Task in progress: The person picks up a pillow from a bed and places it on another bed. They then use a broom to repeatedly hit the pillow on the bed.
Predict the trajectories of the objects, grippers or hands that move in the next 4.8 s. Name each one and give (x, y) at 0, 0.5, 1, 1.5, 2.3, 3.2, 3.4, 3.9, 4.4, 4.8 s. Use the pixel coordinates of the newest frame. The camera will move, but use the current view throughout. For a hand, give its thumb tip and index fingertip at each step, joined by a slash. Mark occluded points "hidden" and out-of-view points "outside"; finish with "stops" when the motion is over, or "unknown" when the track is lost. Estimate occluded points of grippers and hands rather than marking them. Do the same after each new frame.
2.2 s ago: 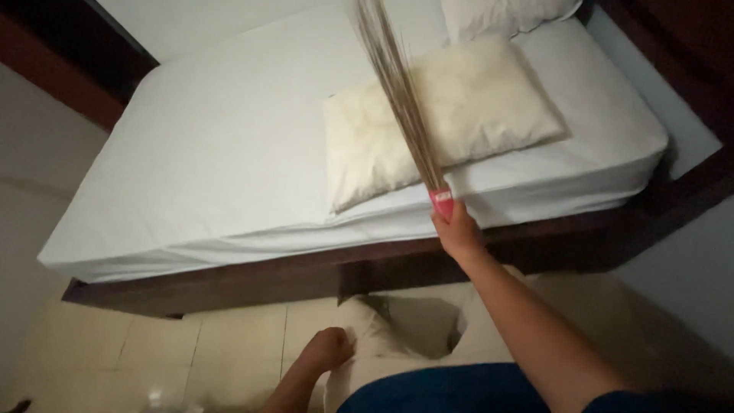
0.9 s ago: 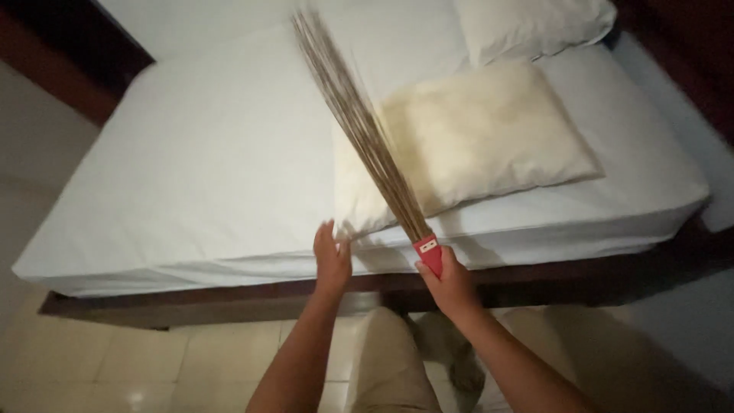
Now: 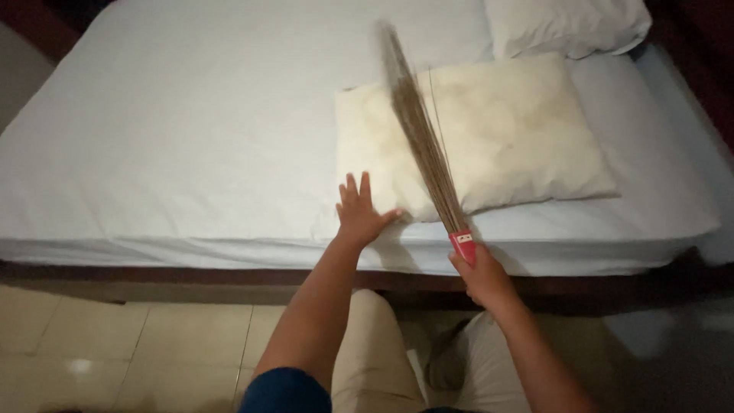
stick broom with red handle: (430, 161) (505, 147) (496, 163) (525, 163) (533, 145) (500, 127) (485, 146) (468, 113) (429, 157) (420, 162)
left hand: (403, 213)/(364, 174) (401, 221)/(363, 180) (406, 207)/(381, 172) (403, 212)/(385, 174) (407, 221)/(397, 180) (400, 219)/(382, 182) (394, 215)/(374, 180) (395, 212)/(375, 177) (390, 211)/(370, 178) (386, 211)/(363, 178)
right hand: (451, 255)/(462, 255) (491, 244)/(492, 253) (495, 247)/(492, 263) (509, 236)/(499, 251) (502, 228)/(509, 243) (488, 226)/(491, 239) (478, 230)/(471, 248) (464, 213)/(471, 224) (445, 240)/(452, 240) (432, 239)/(437, 243)

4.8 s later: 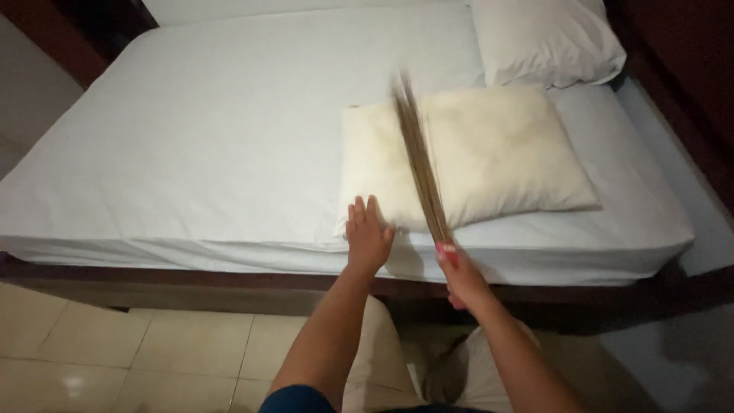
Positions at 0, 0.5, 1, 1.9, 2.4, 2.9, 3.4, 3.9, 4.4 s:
stick broom with red handle: (424, 184) (407, 178) (396, 186) (486, 184) (528, 173) (520, 185) (547, 178) (578, 157) (552, 190)
left hand: (392, 228)/(371, 198) (382, 227)/(355, 204) (377, 236)/(359, 211) (415, 253)/(399, 213) (411, 248)/(399, 212) (413, 263)/(406, 219) (413, 255)/(406, 215) (409, 254)/(405, 215) (408, 250)/(404, 214)
right hand: (437, 254)/(441, 259) (428, 253)/(437, 258) (432, 277)/(443, 275) (490, 265)/(494, 278) (512, 252)/(510, 264) (506, 257)/(504, 263) (526, 248)/(525, 259) (534, 240)/(533, 250) (526, 256)/(523, 266)

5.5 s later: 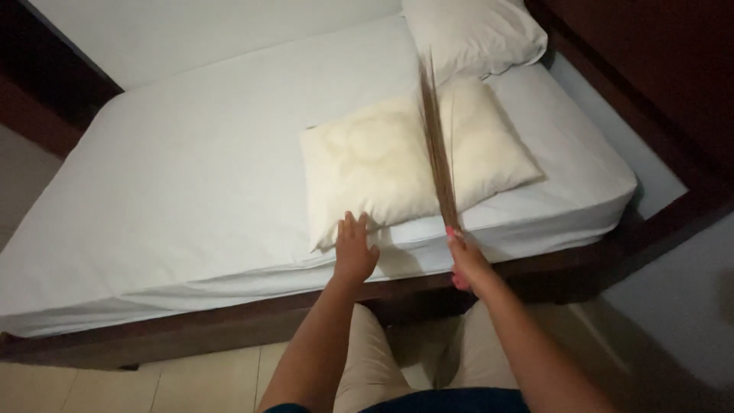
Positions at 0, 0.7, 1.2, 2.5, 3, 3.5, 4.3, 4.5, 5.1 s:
stick broom with red handle: (439, 170) (409, 153) (407, 183) (412, 189) (394, 178) (375, 197) (361, 222) (391, 189) (406, 184)
left hand: (375, 249)/(363, 214) (372, 254)/(357, 223) (367, 258)/(350, 228) (365, 264)/(355, 231) (366, 268)/(352, 231) (354, 256)/(337, 229) (348, 250)/(325, 223) (363, 249)/(342, 220) (371, 246)/(355, 216)
right hand: (449, 236)/(453, 235) (429, 236)/(438, 242) (429, 254)/(434, 266) (425, 248)/(431, 258) (406, 245)/(421, 248) (409, 269)/(420, 276) (408, 282)/(417, 277) (434, 254)/(448, 251) (448, 259)/(460, 251)

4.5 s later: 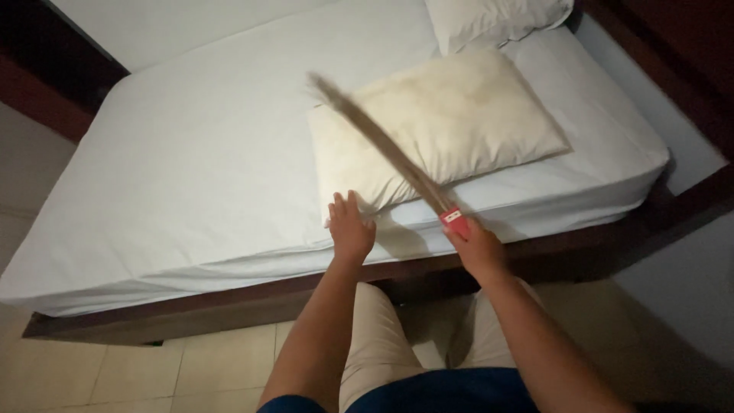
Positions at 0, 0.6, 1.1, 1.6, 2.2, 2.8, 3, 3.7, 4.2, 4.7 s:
stick broom with red handle: (399, 161) (416, 155) (400, 169) (373, 186) (385, 170) (428, 148) (427, 149) (463, 141) (376, 190) (409, 171)
left hand: (370, 223)/(349, 193) (379, 220)/(363, 188) (372, 214)/(349, 188) (348, 211)/(333, 193) (363, 211)/(343, 194) (368, 224)/(346, 197) (372, 223)/(348, 194) stops
right hand: (443, 229)/(460, 226) (459, 234)/(472, 226) (446, 238)/(460, 233) (414, 247)/(425, 250) (426, 239)/(435, 237) (462, 234)/(470, 237) (476, 222)/(483, 224) (496, 207)/(503, 209) (437, 260)/(447, 252) (446, 239)/(450, 238)

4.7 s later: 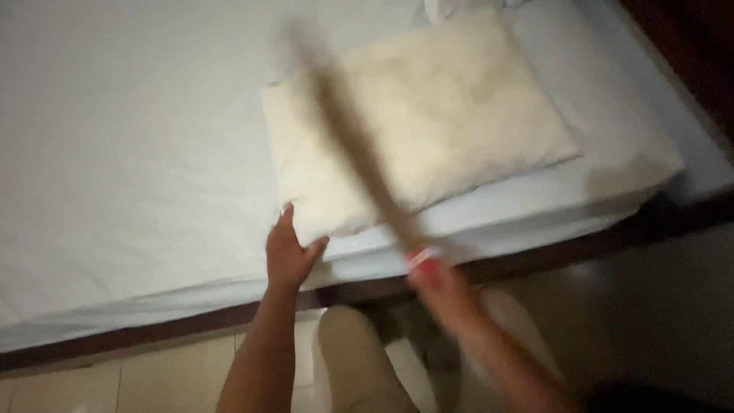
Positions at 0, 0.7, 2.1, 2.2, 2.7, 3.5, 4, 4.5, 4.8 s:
stick broom with red handle: (373, 178) (378, 157) (400, 160) (321, 231) (465, 137) (501, 113) (552, 129) (516, 108) (474, 123)
right hand: (415, 267)/(419, 262) (416, 255)/(425, 251) (440, 245)/(441, 242) (391, 303)/(400, 291) (482, 224)/(486, 237) (517, 197)/(505, 220) (527, 215)/(514, 231) (514, 196)/(495, 219) (489, 210)/(477, 233)

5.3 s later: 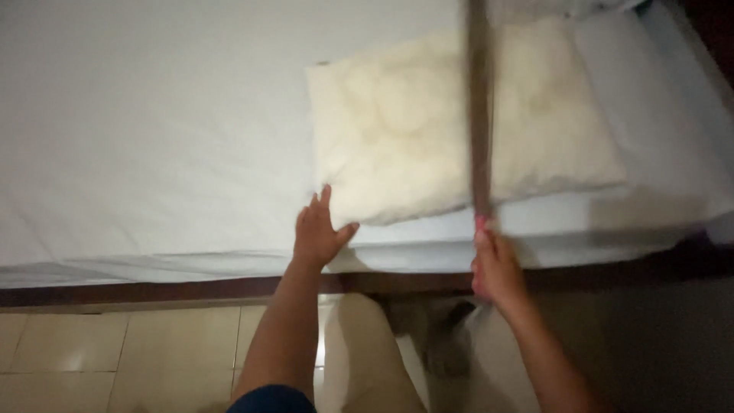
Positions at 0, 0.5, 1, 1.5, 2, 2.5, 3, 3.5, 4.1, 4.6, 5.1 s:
stick broom with red handle: (479, 138) (466, 142) (422, 153) (376, 162) (359, 172) (365, 170) (343, 180) (437, 158) (515, 148) (533, 143) (502, 157)
left hand: (357, 225)/(326, 187) (357, 224)/(326, 186) (357, 225)/(328, 187) (356, 227)/(326, 192) (354, 228)/(325, 190) (356, 228)/(328, 189) (356, 227)/(314, 185) stops
right hand: (480, 235)/(473, 247) (471, 242)/(466, 254) (439, 246)/(435, 263) (420, 275)/(425, 274) (412, 276)/(421, 278) (414, 280)/(429, 277) (410, 291)/(425, 283) (445, 251)/(441, 267) (489, 240)/(477, 252) (508, 236)/(487, 246) (484, 244)/(468, 260)

